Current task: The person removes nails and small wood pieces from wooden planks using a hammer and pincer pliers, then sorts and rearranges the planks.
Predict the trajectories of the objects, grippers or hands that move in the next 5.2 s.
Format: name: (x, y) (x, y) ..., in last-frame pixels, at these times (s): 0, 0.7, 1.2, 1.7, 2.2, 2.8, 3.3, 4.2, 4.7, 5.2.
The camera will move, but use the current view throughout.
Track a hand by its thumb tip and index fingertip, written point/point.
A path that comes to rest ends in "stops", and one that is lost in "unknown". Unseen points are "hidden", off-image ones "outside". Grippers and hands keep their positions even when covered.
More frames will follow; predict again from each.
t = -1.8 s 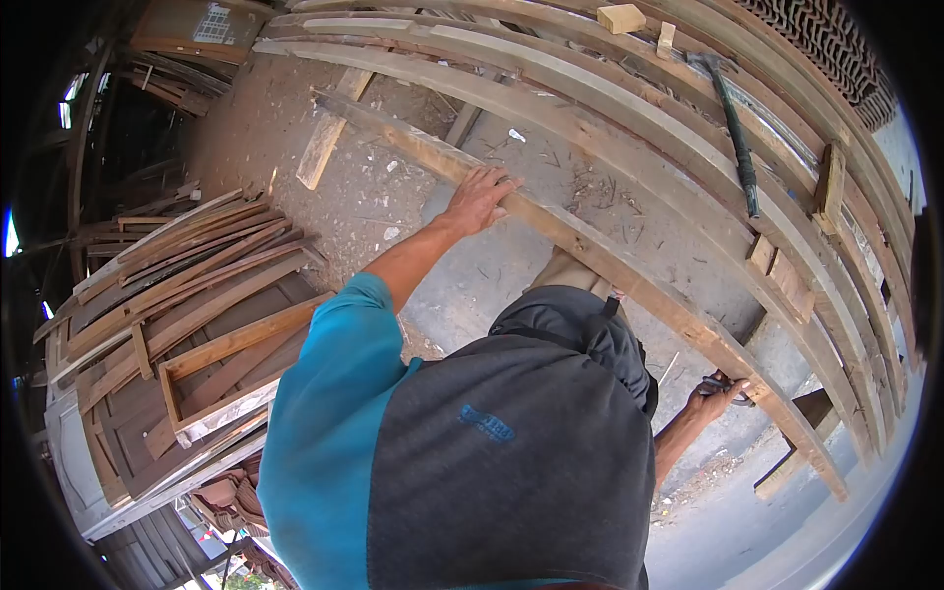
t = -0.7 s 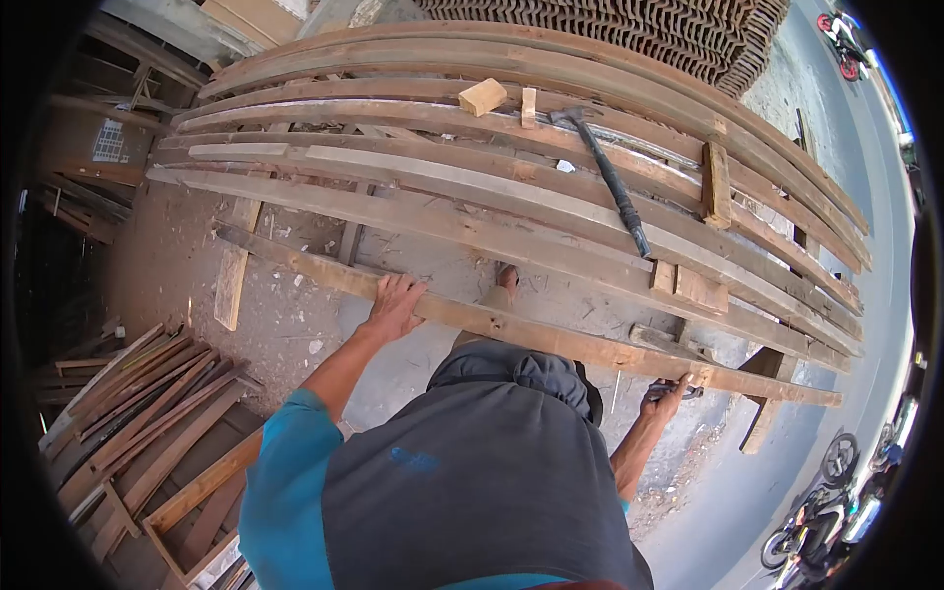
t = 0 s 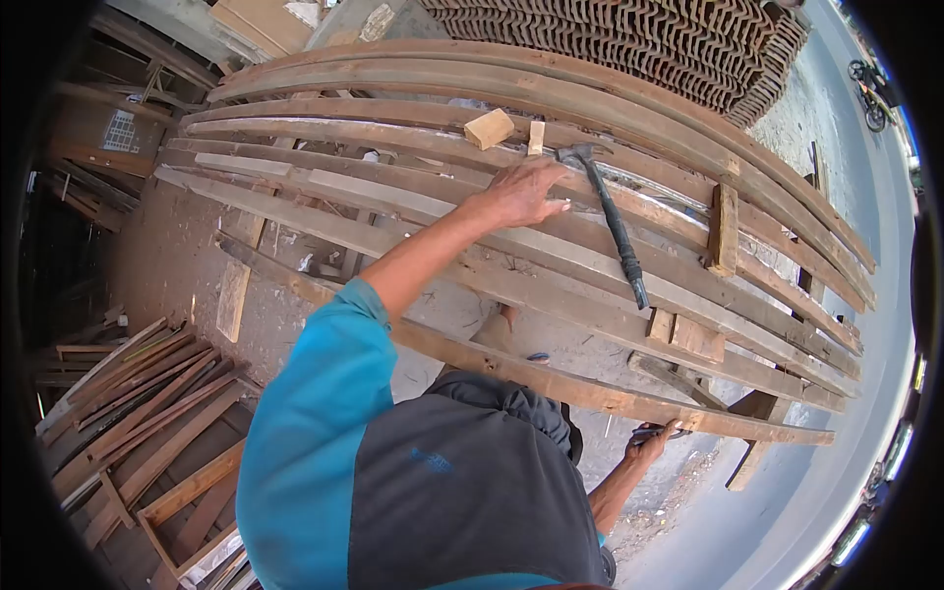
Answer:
tan plank with nail holes: (509, 369) (509, 383) (535, 385) (512, 384) (515, 391) (511, 393) (503, 389) (527, 401) (502, 391) (503, 375)
grey-brown plank with pale notch: (546, 91) (546, 91) (546, 91) (573, 94) (569, 94) (566, 92) (595, 136) (660, 176) stops
reddish-brown plank: hidden hidden hidden hidden hidden hidden (597, 102) (628, 124) (628, 99) (591, 90)
left hand: (563, 208)/(567, 175) (566, 181)/(585, 158) (574, 169)/(582, 143) (573, 114)/(579, 84) (568, 114)/(570, 88) (568, 129)/(578, 93) (571, 158)/(572, 130) (546, 112)/(555, 90) (567, 93)/(586, 67) (552, 99)/(574, 54)

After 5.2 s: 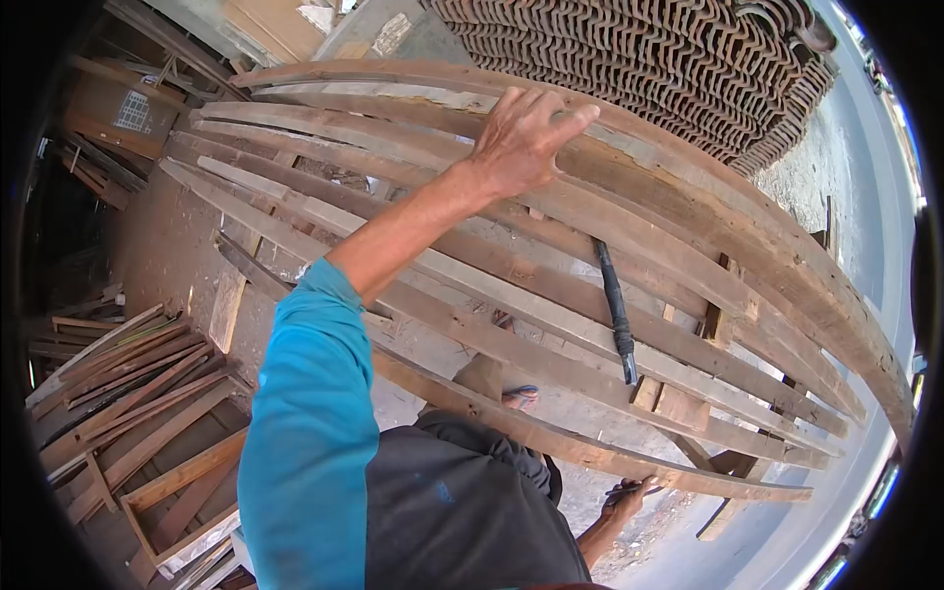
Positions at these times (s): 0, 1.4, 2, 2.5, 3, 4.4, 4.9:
pincer pliers: (628, 490) (758, 370) (677, 492) (667, 501) (626, 497) (614, 483) (630, 495)
tan plank with nail holes: (487, 414) (514, 411) (514, 411) (514, 411) (514, 411) (504, 409) (528, 413)
grey-brown plank with pale notch: (568, 202) (568, 202) (568, 202) (568, 202) (568, 202) (632, 244) (585, 210)
reddish-brown plank: (605, 162) (585, 209) (615, 419) (608, 409) (604, 405) (503, 356) (503, 356)
left hand: (560, 163)/(590, 117) (558, 239)/(573, 208) (534, 415)/(550, 372) (521, 408)/(545, 372) (517, 391)/(557, 367) (625, 277)/(637, 230) (475, 421)/(489, 401)
right hand: (656, 474)/(639, 473) (781, 344)/(767, 344) (690, 478)/(679, 472) (666, 485)/(657, 481) (637, 483)/(621, 481) (627, 470)/(622, 462) (645, 487)/(633, 483)

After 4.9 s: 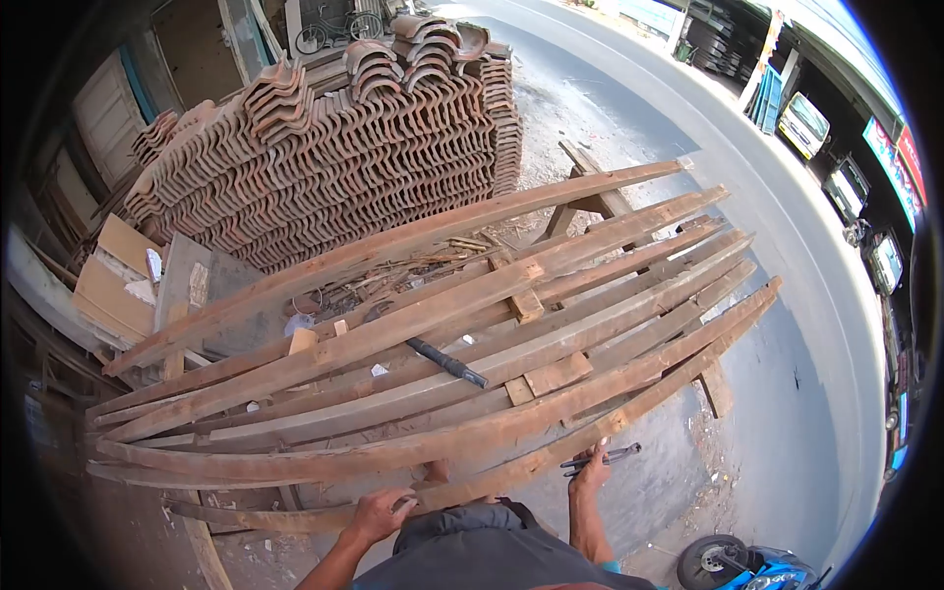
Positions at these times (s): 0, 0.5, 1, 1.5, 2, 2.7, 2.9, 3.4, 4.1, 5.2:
pincer pliers: (602, 457) (610, 435) (626, 440) (626, 438) (598, 479) (613, 474) (620, 476) (597, 400) (547, 330) (574, 405)
tan plank with nail holes: (479, 485) (445, 484) (456, 504) (455, 506) (435, 515) (444, 514) (432, 513) (457, 417) (388, 268) (361, 274)
left hand: (413, 505)/(407, 484) (393, 521)/(385, 495) (399, 552)/(397, 522) (391, 549)/(390, 521) (369, 543)/(369, 515) (402, 543)/(399, 520) (391, 547)/(385, 519) (338, 476)/(325, 427) (309, 312)/(301, 276) (326, 294)/(321, 272)
right hand: (603, 441)/(594, 449) (601, 425)/(595, 426) (636, 432)/(626, 432) (629, 429)/(620, 422) (598, 458)/(590, 458) (615, 455)/(610, 446) (627, 455)/(621, 440) (605, 376)/(595, 367) (519, 305)/(520, 314) (538, 383)/(538, 393)

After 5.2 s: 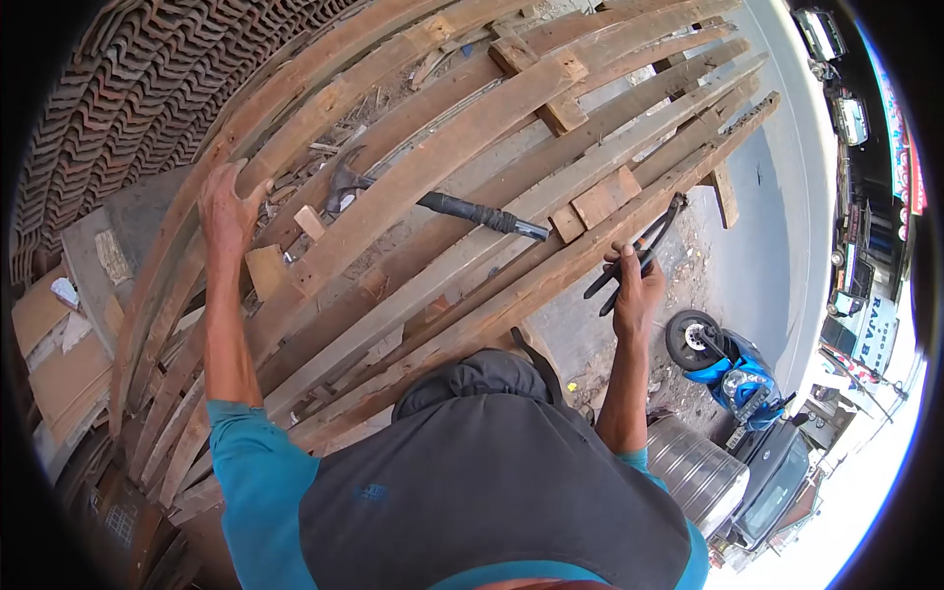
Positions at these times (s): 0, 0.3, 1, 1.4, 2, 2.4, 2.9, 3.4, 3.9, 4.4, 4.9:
claw hammer: (440, 204) (440, 204) (440, 204) (437, 200) (474, 214) (499, 292) (706, 343) (688, 329) (645, 394) (624, 428) (621, 427)
pincer pliers: (643, 248) (587, 173) (563, 141) stops
tan plank with nail holes: (302, 128) (265, 210) (265, 210) (265, 210) (265, 210) (265, 210) (265, 210) (265, 210) (265, 210) hidden hidden
reddish-brown plank: (494, 316) (494, 316) (494, 316) (494, 316) (494, 316) (494, 316) (494, 316) (494, 316) (440, 311) (429, 400) (427, 448)
left hand: (262, 186)/(240, 160) (263, 242)/(243, 222) (364, 396)/(344, 386) (373, 355)/(345, 335) (300, 305)/(280, 259) (314, 310)/(283, 271) (409, 422)/(383, 417) (456, 410)/(454, 399) (382, 400)/(362, 387) (455, 451)/(430, 421) (441, 482)/(421, 485)
right hand: (629, 246)/(618, 248) (574, 210)/(584, 211) (493, 225)/(501, 192) (469, 228)/(475, 211) (513, 226)/(517, 208) (563, 298)/(573, 283) (644, 338)/(641, 336) (655, 352)/(654, 351) (611, 424)/(612, 422) (590, 450)/(591, 445) (592, 448)/(592, 440)

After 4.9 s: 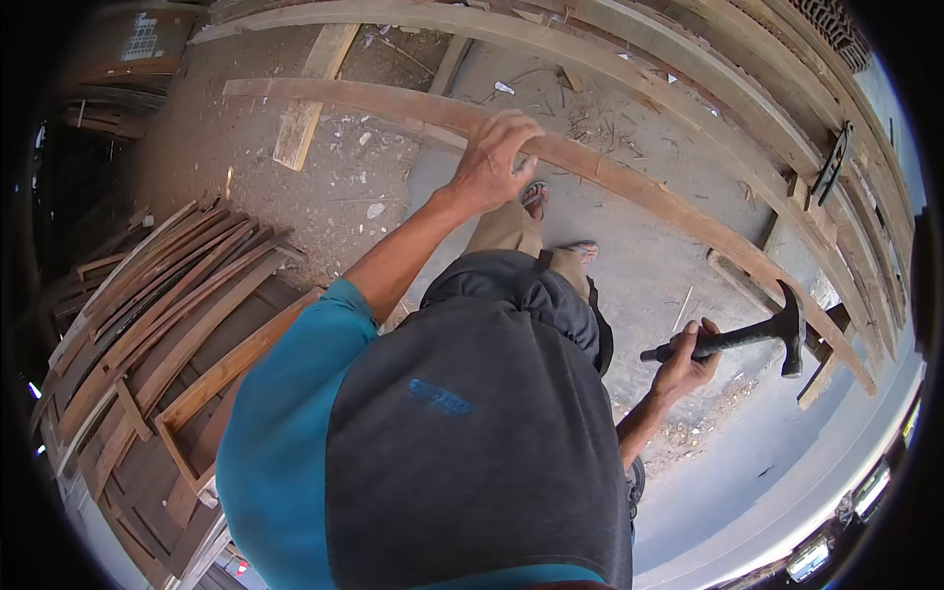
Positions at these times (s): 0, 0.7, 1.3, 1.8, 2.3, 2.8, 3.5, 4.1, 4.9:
claw hammer: (737, 338) (552, 238) (457, 190) (448, 214) (367, 166) (361, 144) (264, 156) (441, 210) (469, 257)
reddish-brown plank: (553, 147) (496, 122) (491, 101) (477, 124) (458, 139) (456, 132) (451, 129) (452, 130) (464, 114)
left hand: (532, 166)/(537, 127) (397, 102)/(417, 76) (407, 98)/(416, 70) (388, 121)/(399, 99) (394, 142)/(389, 112) (396, 139)/(393, 111) (392, 138)/(391, 113) (388, 132)/(392, 103) (384, 108)/(397, 75)
right hand: (704, 322)/(696, 324) (520, 260)/(532, 259) (439, 220)/(467, 218) (429, 243)/(451, 245) (347, 212)/(376, 203) (349, 174)/(376, 189) (266, 177)/(306, 167) (423, 232)/(442, 250) (446, 274)/(458, 290)

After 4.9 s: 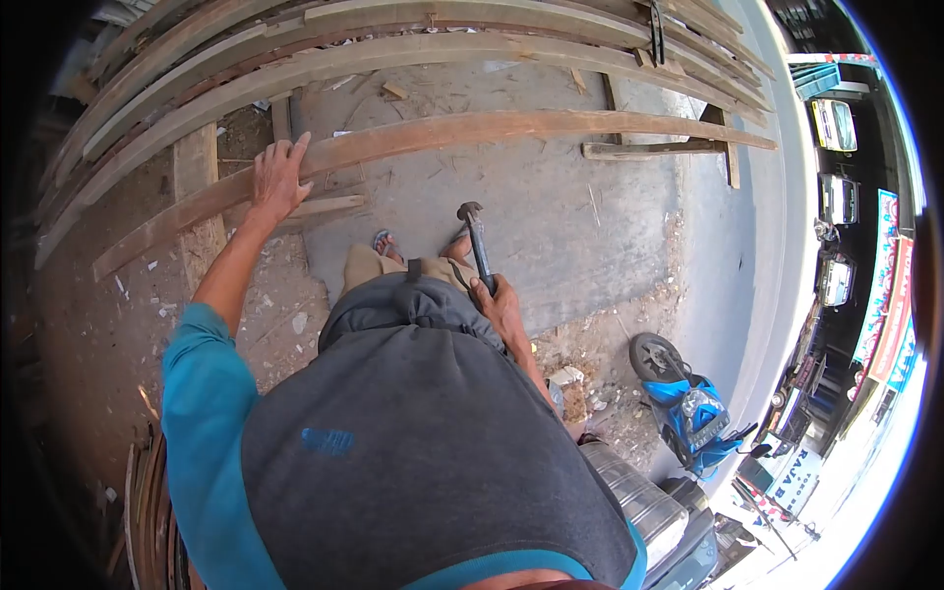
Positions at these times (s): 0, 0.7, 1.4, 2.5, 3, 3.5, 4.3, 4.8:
claw hammer: (479, 254) (562, 178) (600, 222) (410, 218) (493, 249) (483, 223) (152, 257) (50, 310)
reddish-brown plank: (391, 140) (374, 144) (351, 151) (331, 159) (323, 161) (330, 160) (205, 214) (175, 239)
left hand: (305, 180)/(308, 135) (306, 184)/(292, 161) (305, 183)/(292, 161) (304, 190)/(293, 172) (306, 189)/(294, 171) (323, 214)/(293, 184) (147, 231)/(163, 255) (133, 244)/(144, 256)
right hand: (474, 280)/(486, 289) (474, 223)/(468, 198) (653, 294)/(550, 99) (416, 252)/(429, 254) (486, 272)/(495, 285) (484, 258)/(491, 261) (167, 273)/(162, 243) (56, 310)/(48, 303)

